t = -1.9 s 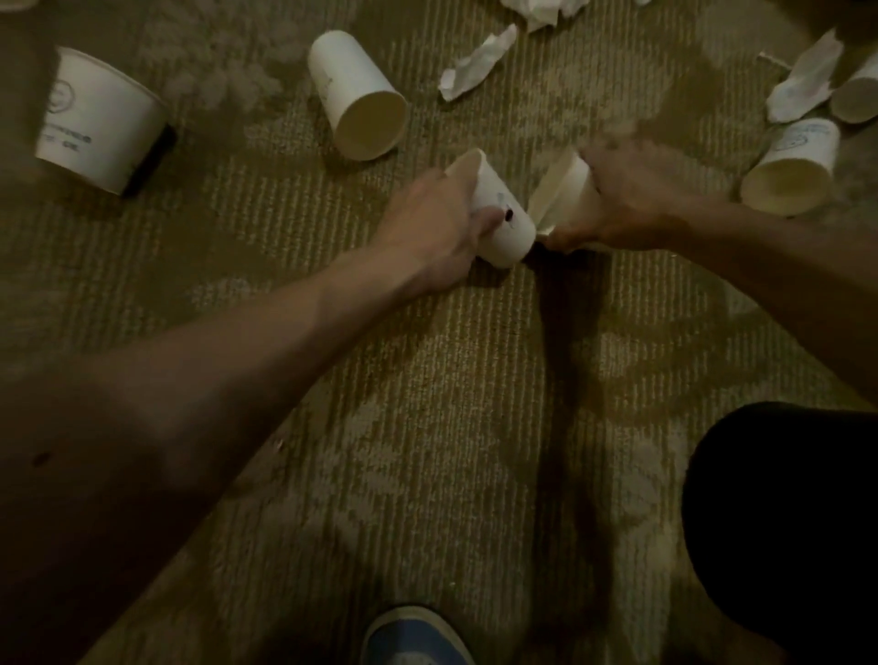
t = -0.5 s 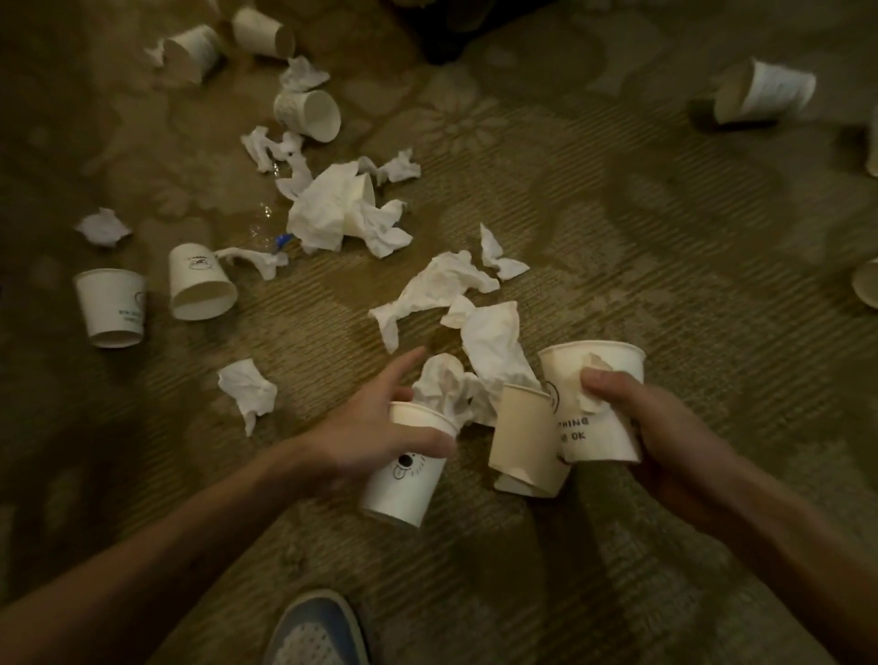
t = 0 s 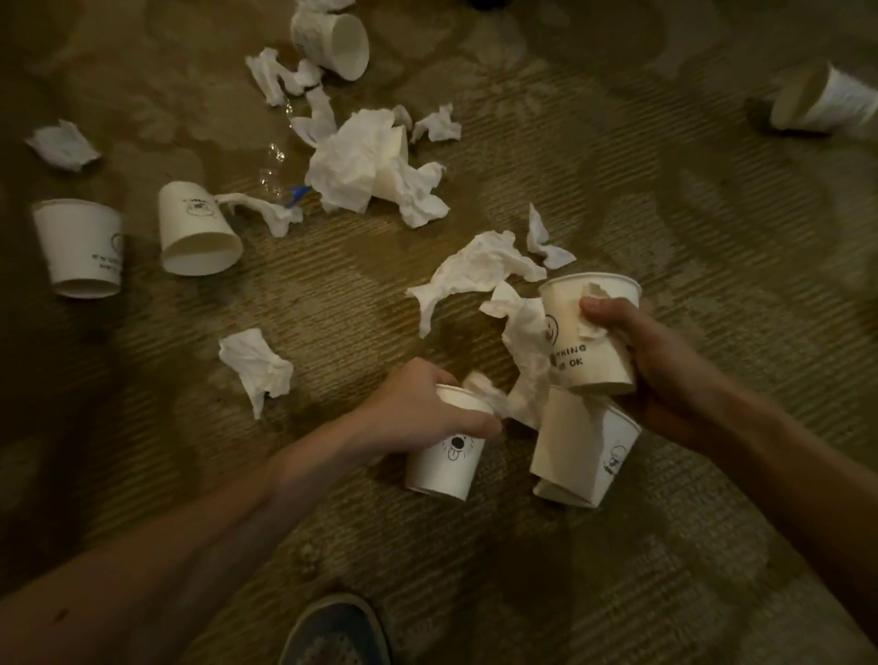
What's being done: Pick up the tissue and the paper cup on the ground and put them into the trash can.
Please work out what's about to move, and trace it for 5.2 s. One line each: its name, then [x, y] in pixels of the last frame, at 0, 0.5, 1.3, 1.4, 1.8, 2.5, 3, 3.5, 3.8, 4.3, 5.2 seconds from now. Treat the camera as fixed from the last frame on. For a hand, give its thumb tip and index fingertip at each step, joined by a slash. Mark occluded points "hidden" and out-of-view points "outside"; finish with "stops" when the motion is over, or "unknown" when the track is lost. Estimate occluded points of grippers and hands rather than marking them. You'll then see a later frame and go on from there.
paper cup with dog drawing: [450, 446] [421, 387] hidden hidden hidden hidden hidden hidden hidden hidden hidden
torn smiley paper cup: [590, 333] [526, 324] hidden hidden hidden hidden hidden hidden hidden hidden hidden
crumpled white tissue: [481, 391] [392, 305] hidden hidden hidden hidden hidden hidden hidden hidden hidden
flattened paper cup: [583, 450] [583, 450] [583, 450] [583, 450] [583, 450] [583, 450] [583, 450] [583, 450] [583, 450] [583, 449] [626, 412]
left hand: [504, 432]/[470, 417] [468, 357]/[435, 332] unknown
right hand: [585, 313]/[557, 317] [517, 297]/[489, 302] unknown

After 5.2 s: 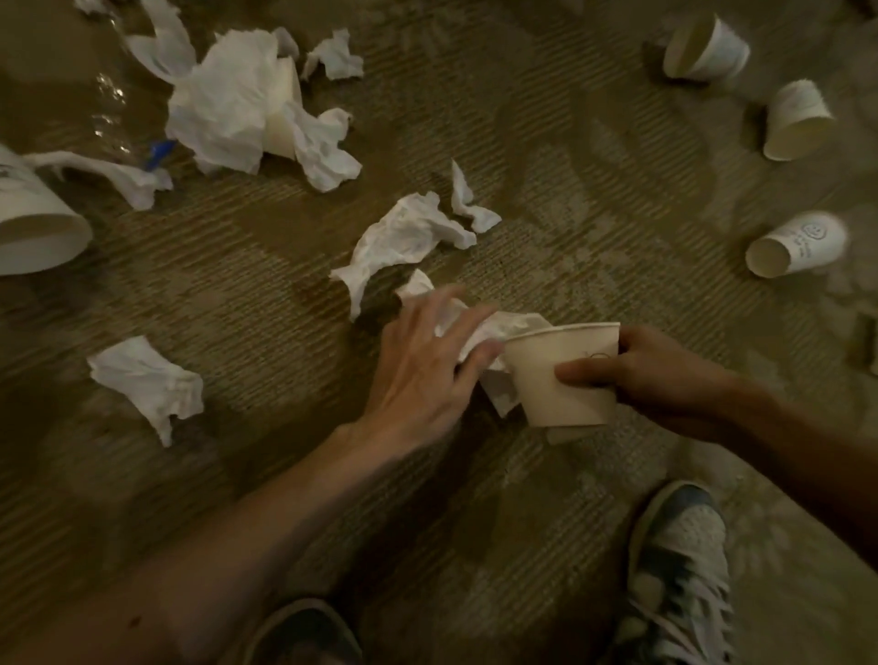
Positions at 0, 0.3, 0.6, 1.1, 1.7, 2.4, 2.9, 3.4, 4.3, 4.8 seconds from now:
flattened paper cup: [562, 377] [603, 350] [567, 321] [543, 302] [562, 300] [590, 280] [560, 291] [409, 334] [367, 303] [376, 300]
white tissue wad: [487, 336] [508, 363] [513, 382] [388, 274] [350, 222] [486, 204] [458, 271] [146, 367] [144, 203] [214, 247]
small pointed tissue scrap: [471, 202] [471, 202] [471, 202] [471, 202] [471, 202] [491, 209] hidden hidden hidden hidden
flat white tissue piece: [148, 384] [148, 384] [148, 384] [148, 384] [148, 384] [148, 384] [148, 384] [202, 394] hidden hidden
thin tissue strip: [110, 174] [110, 174] [110, 174] [110, 174] [110, 174] [110, 174] [110, 174] [110, 174] [110, 174] [77, 165]
left hand: [494, 341]/[492, 307] [505, 360]/[496, 321] [523, 404]/[489, 375] [414, 280]/[426, 259] [436, 259]/[392, 255] [516, 226]/[486, 180] [469, 257]/[477, 261] [171, 316]/[186, 356] [181, 177]/[159, 193] [204, 180]/[145, 170]
right hand: [556, 376]/[550, 351] [611, 345]/[588, 327] [573, 310]/[563, 300] [533, 285]/[537, 270] [552, 275]/[563, 262] [580, 255]/[590, 245] [552, 257]/[560, 242] [402, 301]/[397, 276] [367, 267]/[370, 253] [378, 265]/[380, 251]

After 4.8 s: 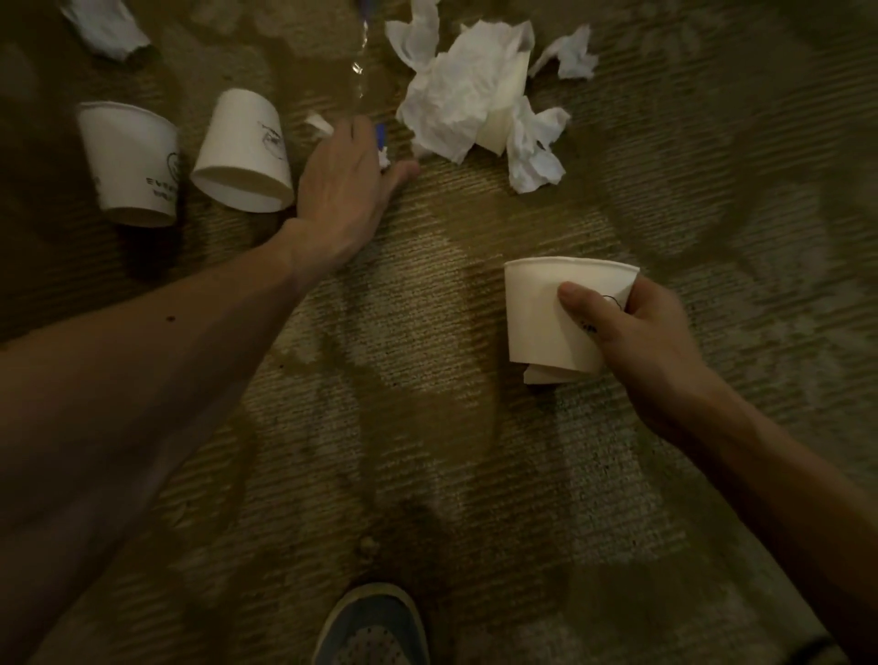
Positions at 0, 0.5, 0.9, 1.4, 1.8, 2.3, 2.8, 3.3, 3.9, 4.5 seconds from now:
flattened paper cup: [565, 317] [696, 400] outside hidden hidden hidden hidden hidden hidden hidden
white tissue wad: [417, 219] [459, 268] outside hidden hidden hidden hidden hidden hidden hidden
clear plastic wrapper with blue tip: [377, 133] [485, 268] outside hidden hidden hidden hidden hidden hidden hidden
left hand: [417, 157]/[370, 139] [524, 272]/[472, 289] outside unknown
right hand: [569, 278]/[575, 264] [722, 372]/[711, 346] outside unknown

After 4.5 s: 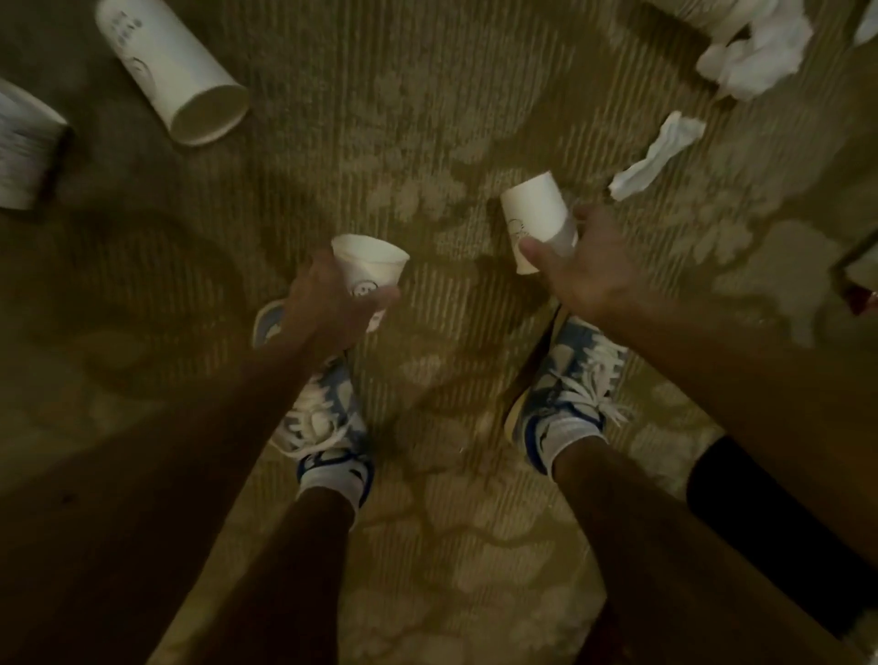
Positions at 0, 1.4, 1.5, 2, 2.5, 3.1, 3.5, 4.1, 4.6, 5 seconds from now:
smiley paper cup with blue text: [368, 274] [618, 98] [608, 115] outside outside outside outside outside outside outside
white paper cup: [538, 221] [598, 212] [586, 228] outside outside outside outside outside outside outside
paper cup with dense lettering: [707, 14] outside [673, 24] outside outside outside outside outside stops
left hand: [396, 288]/[335, 251] [639, 83]/[644, 119] [639, 91]/[621, 133] outside outside outside outside outside outside outside
right hand: [524, 234]/[571, 203] outside outside outside outside outside outside outside outside outside

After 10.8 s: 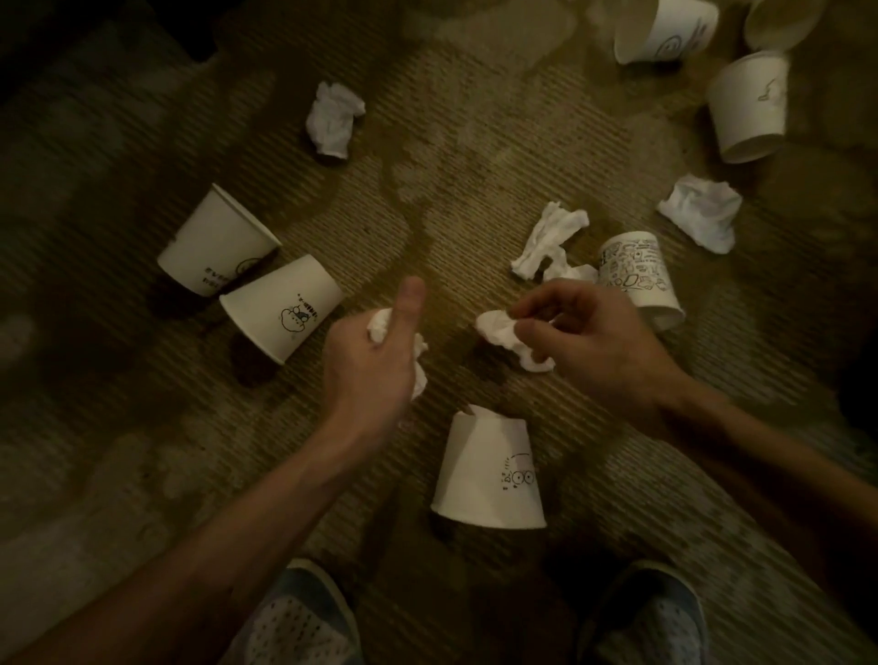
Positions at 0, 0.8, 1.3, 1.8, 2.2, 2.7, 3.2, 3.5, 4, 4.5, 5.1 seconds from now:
bunched white tissue: [399, 350] [419, 317] [474, 307] [460, 304] [503, 289] [538, 288] [492, 265] [453, 270] [292, 226] [286, 236] [400, 330]
folded tissue scrap: [510, 337] [462, 342] hidden hidden hidden hidden hidden hidden hidden hidden hidden
twisted white tissue: [551, 243] [551, 243] [551, 243] [538, 282] [503, 253] hidden hidden hidden hidden hidden hidden
crumpled tissue ball: [701, 211] [701, 211] [701, 211] [701, 211] [701, 211] [686, 208] [598, 174] [451, 209] hidden hidden hidden
crumpled tissue ball: [333, 119] [333, 119] [333, 119] [333, 119] [333, 119] [333, 119] [333, 119] [333, 119] [333, 119] [337, 160] [433, 346]
left hand: [413, 279]/[420, 353] [438, 266]/[465, 272] [493, 246]/[504, 302] [431, 215]/[489, 288] [472, 171]/[495, 176] [549, 201]/[557, 255] [492, 185]/[487, 161] [434, 153]/[469, 177] [275, 144]/[295, 149] [275, 152]/[302, 180] [442, 286]/[437, 303]
right hand: [511, 322]/[503, 314] [463, 314]/[462, 309] [500, 276]/[498, 280] [519, 263]/[525, 258] [489, 264]/[493, 269] [663, 205]/[673, 180] [602, 171]/[600, 155] [439, 223]/[427, 209] [318, 154]/[309, 123] [326, 136]/[341, 181] [457, 252]/[403, 304]

